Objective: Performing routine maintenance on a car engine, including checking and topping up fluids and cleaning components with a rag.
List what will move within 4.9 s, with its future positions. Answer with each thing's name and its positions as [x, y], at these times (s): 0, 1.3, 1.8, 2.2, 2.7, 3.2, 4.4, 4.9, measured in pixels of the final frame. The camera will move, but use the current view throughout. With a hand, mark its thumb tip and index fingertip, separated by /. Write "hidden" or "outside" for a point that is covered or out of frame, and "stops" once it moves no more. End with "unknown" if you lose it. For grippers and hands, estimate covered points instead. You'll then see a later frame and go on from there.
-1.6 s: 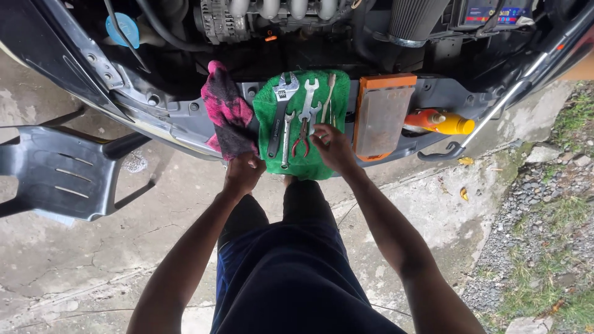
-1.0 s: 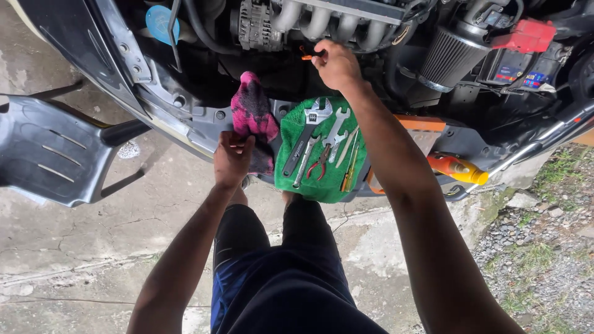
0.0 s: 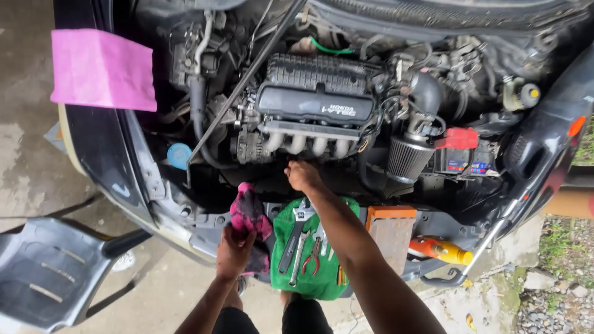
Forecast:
right hand: [286, 169]/[290, 171] [285, 169]/[293, 165] [301, 162]/[303, 153] [447, 185]/[444, 166] [442, 162]/[444, 150] [472, 187]/[479, 175] [281, 172]/[289, 173] [303, 169]/[309, 177]

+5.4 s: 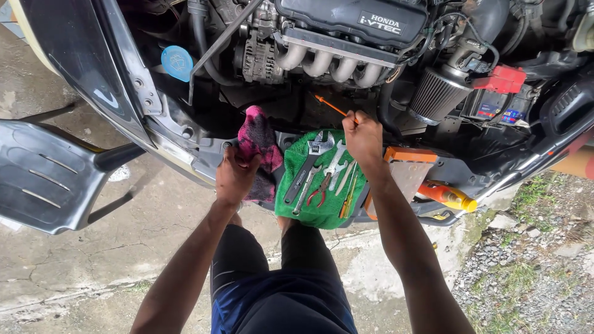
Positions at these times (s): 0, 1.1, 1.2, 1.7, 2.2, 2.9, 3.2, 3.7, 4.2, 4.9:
pink and black stained rag: [259, 150] [259, 150] [259, 150] [259, 150] [260, 156] [276, 161] [300, 162] [330, 167] [327, 163] [362, 167]
oil dipstick with orange handle: [327, 103] [372, 130] [379, 130] [440, 131] [484, 143] [438, 143] [369, 137] [332, 147] [324, 149] [345, 164]
left hand: [261, 157]/[243, 156] [263, 152]/[246, 146] [262, 152]/[249, 147] [257, 152]/[251, 151] [264, 156]/[255, 152] [278, 163]/[277, 159] [292, 166]/[294, 158] [315, 171]/[324, 151] [317, 181]/[318, 145] [346, 189]/[351, 169]
right hand: [352, 115]/[355, 130] [446, 165]/[445, 180] [462, 172]/[463, 190] [549, 211]/[548, 235] [579, 235]/[572, 254] [539, 221]/[536, 242] [484, 203]/[482, 222] [434, 207]/[436, 224] [425, 213]/[427, 230] [419, 220]/[421, 232]

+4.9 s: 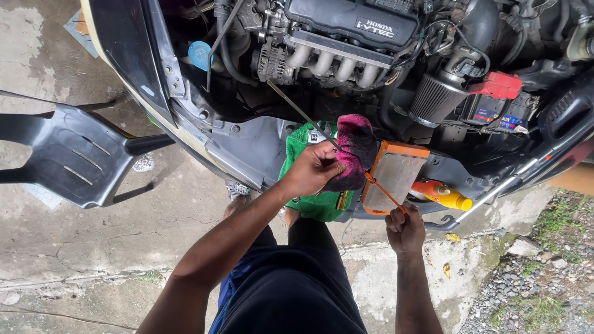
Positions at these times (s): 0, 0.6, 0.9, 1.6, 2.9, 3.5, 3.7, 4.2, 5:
pink and black stained rag: [354, 151] [357, 155] [360, 160] [353, 148] [296, 135] [299, 137] [300, 137] [297, 144] [254, 138]
oil dipstick with orange handle: [338, 148] [345, 153] [352, 158] [389, 181] [349, 136] [305, 119] [299, 121] [309, 149] [404, 151]
left hand: [336, 166]/[341, 148] [346, 167]/[351, 152] [350, 170]/[355, 158] [340, 157]/[346, 148] [293, 133]/[297, 119] [299, 132]/[301, 121] [298, 130]/[301, 122] [291, 136]/[298, 129] [251, 129]/[256, 124]
right hand: [406, 205]/[407, 216] [411, 208]/[413, 221] [420, 212]/[424, 226] [456, 225]/[458, 240] [433, 215]/[432, 230] [380, 216]/[379, 234] [367, 226]/[364, 237] [365, 241]/[371, 255] [491, 230]/[495, 246]

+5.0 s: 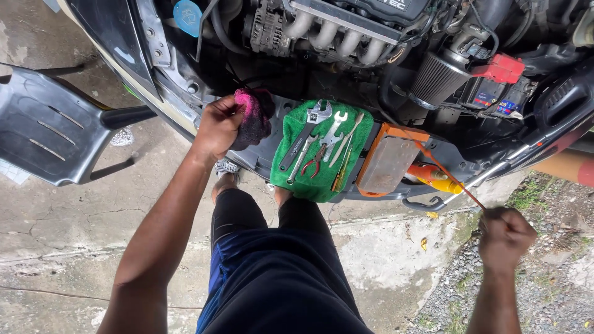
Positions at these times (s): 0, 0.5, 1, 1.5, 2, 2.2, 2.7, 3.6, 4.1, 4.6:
pink and black stained rag: [251, 117] [256, 122] [254, 119] [255, 121] [256, 121] [254, 125] [256, 132] [285, 122] [299, 122] [276, 135]
oil dipstick with orange handle: [408, 135] [362, 92] [354, 86] [350, 86] [320, 71] [316, 65] [307, 58] [312, 61] stops
left hand: [250, 108]/[256, 103] [257, 122]/[259, 115] [252, 119]/[257, 111] [254, 120]/[258, 112] [250, 120]/[258, 115] [249, 125]/[256, 115] [254, 132]/[259, 123] [280, 124]/[285, 114] [284, 129]/[292, 115] [274, 163]/[280, 153]
right hand: [489, 217]/[492, 233] [406, 125]/[411, 143] [389, 113]/[393, 131] [381, 110]/[384, 126] [326, 83]/[335, 85] [321, 79]/[325, 81] [302, 68]/[308, 68] [308, 109]/[288, 103] [306, 137]/[315, 110] [271, 150]/[264, 126]

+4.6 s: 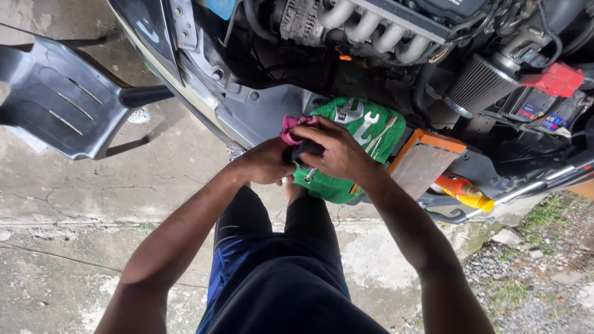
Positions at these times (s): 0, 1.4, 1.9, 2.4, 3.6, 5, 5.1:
pink and black stained rag: [302, 138] [303, 22] [305, 33] [302, 25] [297, 56] [285, 111] [285, 111]
left hand: [296, 168]/[303, 156] [238, 133]/[241, 131] [237, 130]/[241, 128] [234, 124]/[237, 124] [235, 147]/[237, 146] [314, 167]/[310, 160] [306, 168]/[302, 160]
right hand: [296, 154]/[291, 128] [306, 33]/[307, 25] [302, 47]/[302, 30] [302, 32]/[305, 24] [303, 62]/[315, 50] [312, 145]/[320, 147] [310, 146]/[320, 149]

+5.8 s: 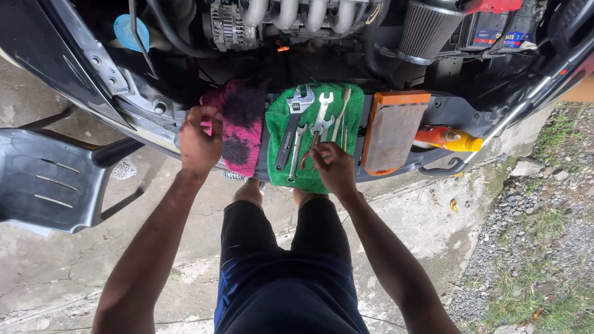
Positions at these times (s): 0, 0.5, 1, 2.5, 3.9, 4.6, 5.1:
pink and black stained rag: [236, 124] [236, 124] [236, 124] [236, 124] [166, 0] [124, 27] [174, 39]
left hand: [218, 118]/[215, 114] [233, 81]/[231, 84] [241, 79]/[236, 84] [222, 88]/[223, 85] [102, 77]/[97, 76] [97, 75]/[95, 75] [97, 78]/[93, 77]
right hand: [310, 150]/[316, 146] [348, 85]/[348, 80] [348, 57]/[345, 57] [191, 41]/[185, 33] outside [121, 28]/[106, 28] [173, 48]/[169, 36]

